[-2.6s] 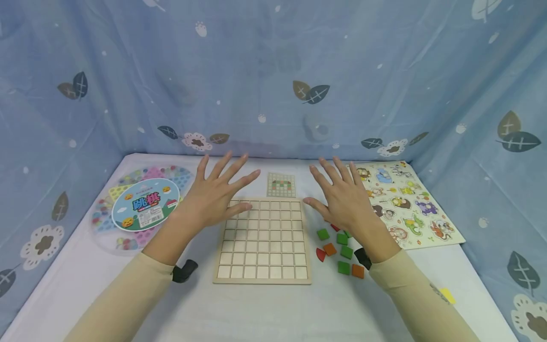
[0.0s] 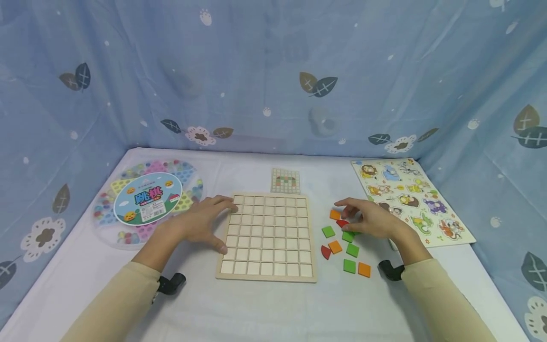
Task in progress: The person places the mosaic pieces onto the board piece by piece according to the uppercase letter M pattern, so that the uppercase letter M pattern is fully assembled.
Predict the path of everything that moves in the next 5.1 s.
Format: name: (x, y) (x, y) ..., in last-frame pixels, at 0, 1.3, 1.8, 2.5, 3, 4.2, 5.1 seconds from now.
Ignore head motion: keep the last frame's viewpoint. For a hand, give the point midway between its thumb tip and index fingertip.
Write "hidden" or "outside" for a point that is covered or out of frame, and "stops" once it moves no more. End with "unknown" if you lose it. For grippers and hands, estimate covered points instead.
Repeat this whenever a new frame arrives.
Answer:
red quarter-circle tile: (342, 223) (342, 215) (326, 207) (303, 201) (286, 201) (260, 206) (252, 214)
right hand: (341, 218) (343, 217) (328, 211) (304, 205) (289, 203) (260, 208) (251, 214)

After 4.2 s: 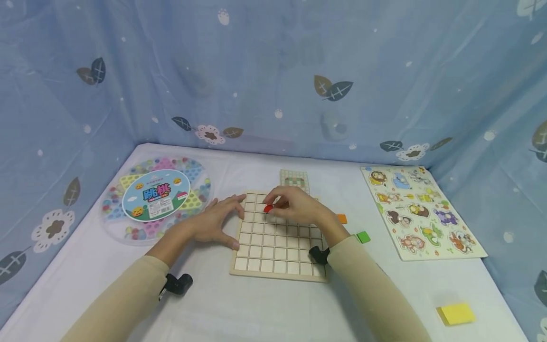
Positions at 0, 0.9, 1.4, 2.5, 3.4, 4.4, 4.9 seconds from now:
red quarter-circle tile: (268, 208) (260, 216) stops
right hand: (268, 210) (258, 216) (259, 216) (259, 216) (292, 216) (329, 227) (338, 234)

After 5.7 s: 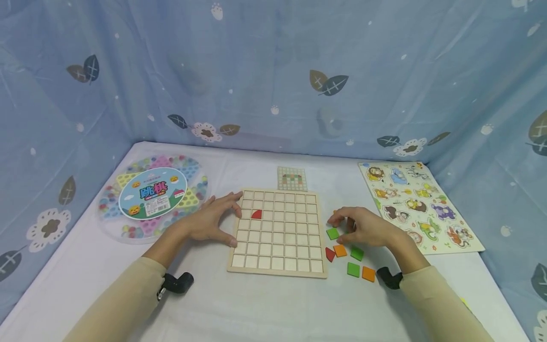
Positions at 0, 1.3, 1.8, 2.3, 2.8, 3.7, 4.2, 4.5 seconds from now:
green square tile: (333, 233) (324, 211) (320, 205) (306, 201) (293, 203) (276, 200) (270, 203) (267, 209)
right hand: (336, 236) (327, 214) (321, 208) (308, 204) (295, 205) (277, 203) (271, 204) (268, 210)

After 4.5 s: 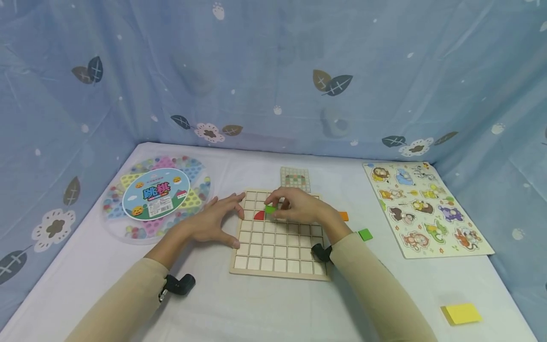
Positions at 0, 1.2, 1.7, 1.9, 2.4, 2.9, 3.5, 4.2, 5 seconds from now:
right hand: (270, 211) (269, 215) (270, 214) (272, 214) (279, 213) (297, 213) (321, 214) (341, 215) (345, 215)

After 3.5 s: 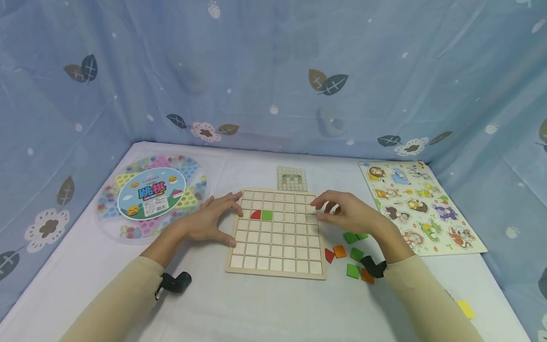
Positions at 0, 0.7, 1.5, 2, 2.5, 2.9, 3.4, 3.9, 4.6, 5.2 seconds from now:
orange square tile: (339, 215) (339, 215) (339, 215) (338, 214) (339, 212) (337, 209) (330, 207) (320, 204) (302, 200) (283, 200)
right hand: (317, 213) (336, 214) (341, 214) (340, 216) (342, 213) (339, 211) (333, 210) (323, 207) (304, 202) (284, 202)

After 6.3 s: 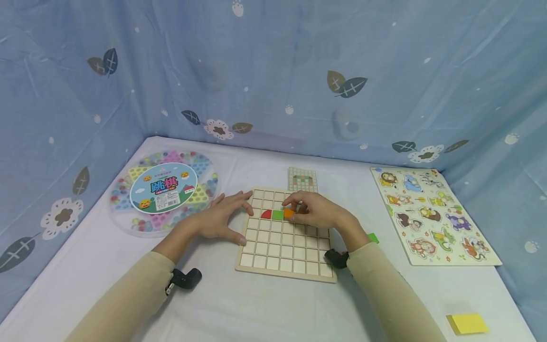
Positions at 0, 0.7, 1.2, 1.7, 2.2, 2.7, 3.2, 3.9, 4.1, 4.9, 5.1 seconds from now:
right hand: (287, 214) (287, 215) (292, 211) (303, 210) (321, 214) (339, 218) (359, 224) (369, 239) (372, 241) (375, 240) (375, 237)

